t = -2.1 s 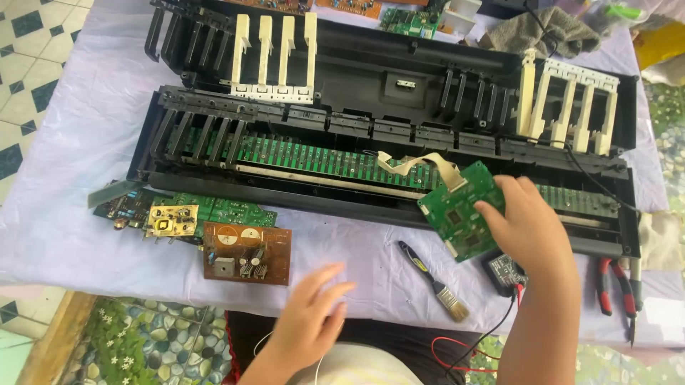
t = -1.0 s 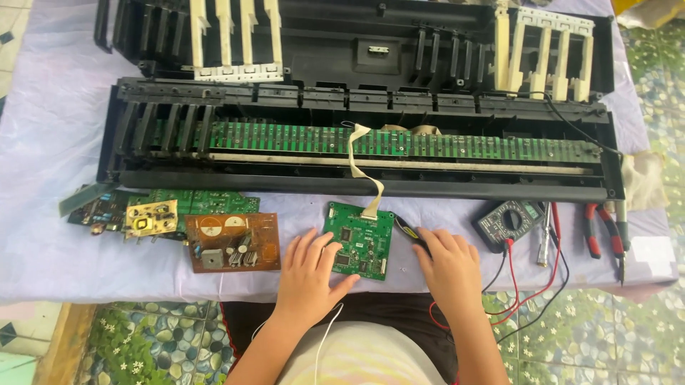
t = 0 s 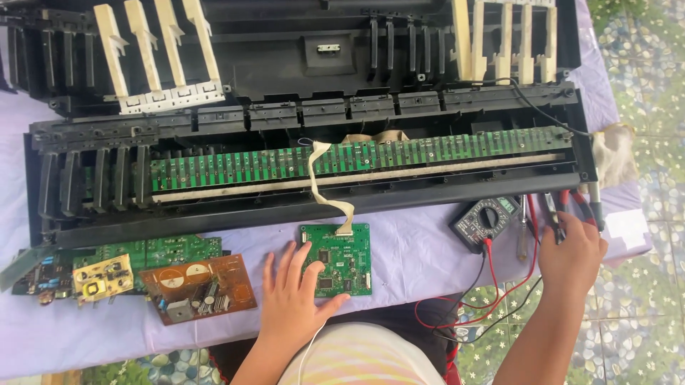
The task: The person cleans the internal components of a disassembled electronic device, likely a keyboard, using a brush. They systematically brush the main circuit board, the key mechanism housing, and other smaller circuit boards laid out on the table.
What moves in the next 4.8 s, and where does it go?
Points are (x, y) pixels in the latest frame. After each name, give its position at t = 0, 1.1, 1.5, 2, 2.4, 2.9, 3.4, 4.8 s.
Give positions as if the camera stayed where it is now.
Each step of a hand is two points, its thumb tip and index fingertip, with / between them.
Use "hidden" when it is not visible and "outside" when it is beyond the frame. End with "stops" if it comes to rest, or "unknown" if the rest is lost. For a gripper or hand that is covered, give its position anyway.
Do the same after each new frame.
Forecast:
square green circuit board with ribbon cable: (336, 259) (315, 267) (313, 269) (337, 276) (392, 189) (315, 161) (363, 168) (363, 168)
left hand: (347, 295)/(320, 271) (354, 289)/(327, 257) (331, 275)/(318, 257) (304, 278)/(308, 267) (328, 279)/(337, 268) (312, 270)/(323, 263) (314, 269)/(324, 260) (318, 273)/(327, 262)
right hand: (553, 230)/(560, 214) (354, 225)/(351, 212) (373, 269)/(389, 234) (392, 269)/(379, 264) (448, 158)/(433, 151) (372, 153)/(360, 136) (393, 178)/(389, 164) (567, 241)/(560, 227)

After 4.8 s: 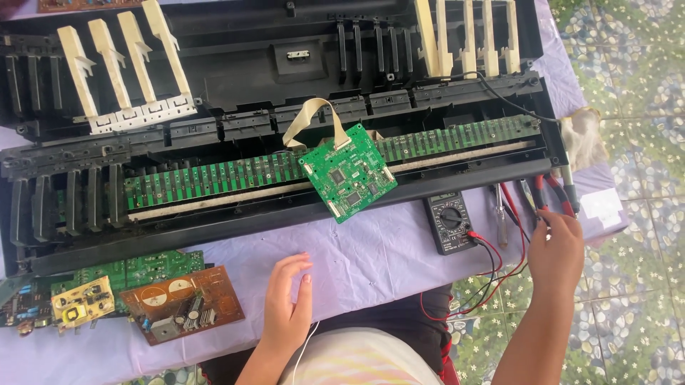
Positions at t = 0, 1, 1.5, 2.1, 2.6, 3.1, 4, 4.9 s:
square green circuit board with ribbon cable: (348, 172) (348, 172) (328, 179) (310, 187) (313, 184) (315, 182) stops
black-handled paintbrush: (535, 212) (568, 209) (388, 196) (414, 193) (470, 196) (488, 190) (442, 179) (432, 164)
left hand: (303, 278)/(312, 266) (312, 273)/(315, 259) (335, 209)/(328, 187) (309, 212)/(307, 195) stops
right hand: (545, 225)/(537, 213) (557, 219)/(564, 235) (384, 192)/(378, 170) (398, 179)/(386, 182) (469, 172)/(455, 175) (504, 168)/(485, 172) (448, 156)/(431, 166) (450, 143)/(424, 150)

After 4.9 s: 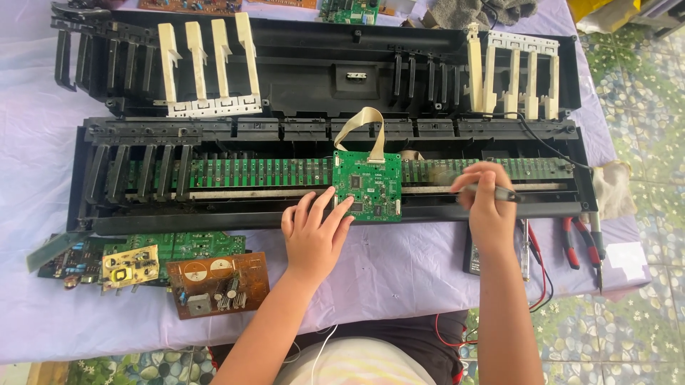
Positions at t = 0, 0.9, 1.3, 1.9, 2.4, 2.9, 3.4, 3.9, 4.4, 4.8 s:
square green circuit board with ribbon cable: (367, 187) (368, 187) (370, 186) (375, 194) (357, 188) (329, 165) (344, 162) stops
black-handled paintbrush: (476, 187) (476, 141) (450, 151) (478, 218) (450, 283) (440, 293) (436, 303) (436, 291) (440, 283) (441, 282)
section of black piano keys: (139, 161) (139, 161) (139, 161) (139, 161) (139, 161) (139, 161) (139, 161) (139, 161) (131, 160) (105, 88)
left hand: (350, 215)/(351, 200) (355, 216)/(352, 201) (358, 218)/(347, 201) (365, 223)/(343, 198) (330, 203)/(335, 194) (301, 180)/(298, 182) (315, 177)/(318, 167) (155, 159)/(95, 145) (111, 162)/(96, 151) (87, 96)/(69, 103)
right hand: (493, 172)/(465, 176) (494, 119)/(471, 133) (471, 139)/(455, 134) (525, 223)/(505, 216) (481, 259)/(443, 270) (462, 272)/(428, 283) (456, 287)/(422, 294) (455, 267)/(431, 279) (460, 256)/(440, 263) (456, 257)/(435, 264)

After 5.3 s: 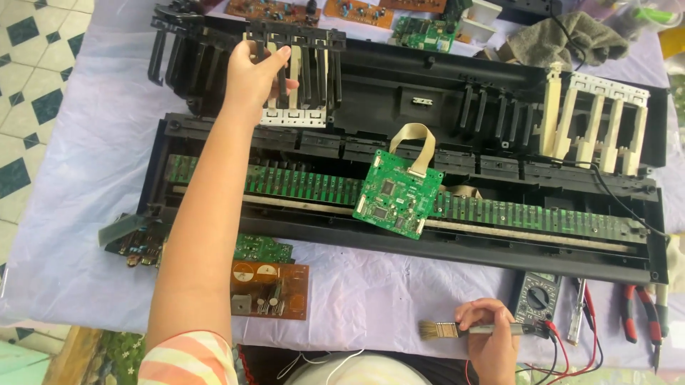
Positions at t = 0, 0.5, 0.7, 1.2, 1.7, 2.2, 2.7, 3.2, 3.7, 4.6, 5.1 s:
black-handled paintbrush: (478, 329) (481, 330) (481, 329) (480, 330) (478, 330) (495, 253) (485, 251) (518, 256) (539, 249) (538, 263) (621, 270)
section of black piano keys: (293, 64) (333, 46) (252, 58) (262, 59) (263, 72) stops
left hand: (287, 48)/(276, 52) (316, 38)/(309, 43) (228, 41)/(230, 46) (227, 50)/(211, 38) (234, 98)/(231, 72) (359, 263)/(354, 235) (384, 269)/(368, 238) stops
right hand: (499, 307)/(474, 309) (504, 307)/(476, 309) (505, 307)/(476, 309) (507, 310)/(475, 309) (511, 308)/(473, 308) (490, 241)/(483, 252) (473, 243)/(463, 248) (508, 238)/(491, 242) (536, 231)/(531, 233) (520, 242)/(516, 244) (639, 251)/(610, 253)

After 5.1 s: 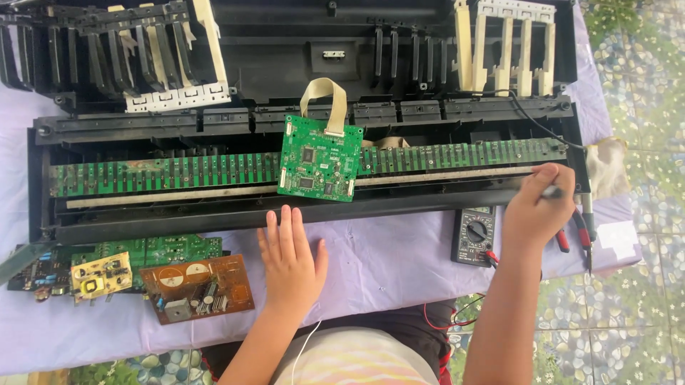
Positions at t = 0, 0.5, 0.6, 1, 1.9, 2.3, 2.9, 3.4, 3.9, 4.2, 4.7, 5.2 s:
black-handled paintbrush: (541, 188) (516, 177) (538, 182) (527, 174) (434, 152) (411, 150) (411, 131) (404, 145) (441, 143) (439, 154) (475, 140) (463, 152)
right hand: (553, 166)/(530, 174) (525, 152)/(504, 159) (532, 161)/(519, 163) (551, 159)/(523, 157) (438, 139)/(418, 143) (412, 138)/(395, 145) (422, 106)/(409, 110) (396, 123)/(389, 144) (461, 123)/(427, 136) (439, 140)/(427, 138) (475, 131)/(476, 130) (471, 133)/(454, 143)

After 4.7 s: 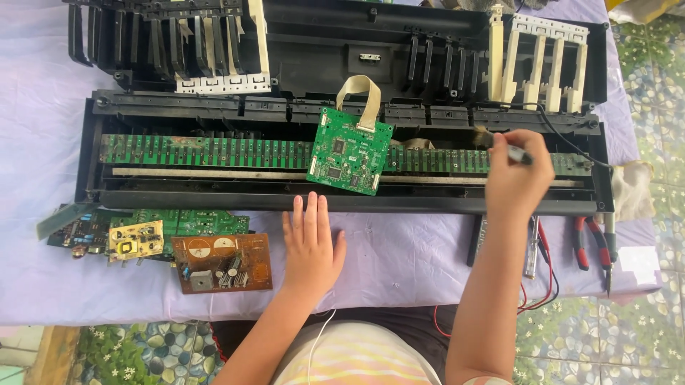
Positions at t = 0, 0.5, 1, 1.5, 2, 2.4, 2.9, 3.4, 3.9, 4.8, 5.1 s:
black-handled paintbrush: (501, 147) (490, 156) (526, 165) (527, 162) (520, 157) (526, 153) (523, 154) (544, 153) (574, 151) (471, 150) (471, 158)
right hand: (502, 138)/(504, 137) (499, 138)/(481, 147) (550, 157)/(538, 155) (527, 156)/(526, 155) (525, 160)/(522, 149) (541, 149)/(539, 141) (544, 147)/(538, 144) (561, 147)/(556, 142) (590, 142)/(584, 137) (476, 149)/(477, 126) (489, 157)/(486, 139)

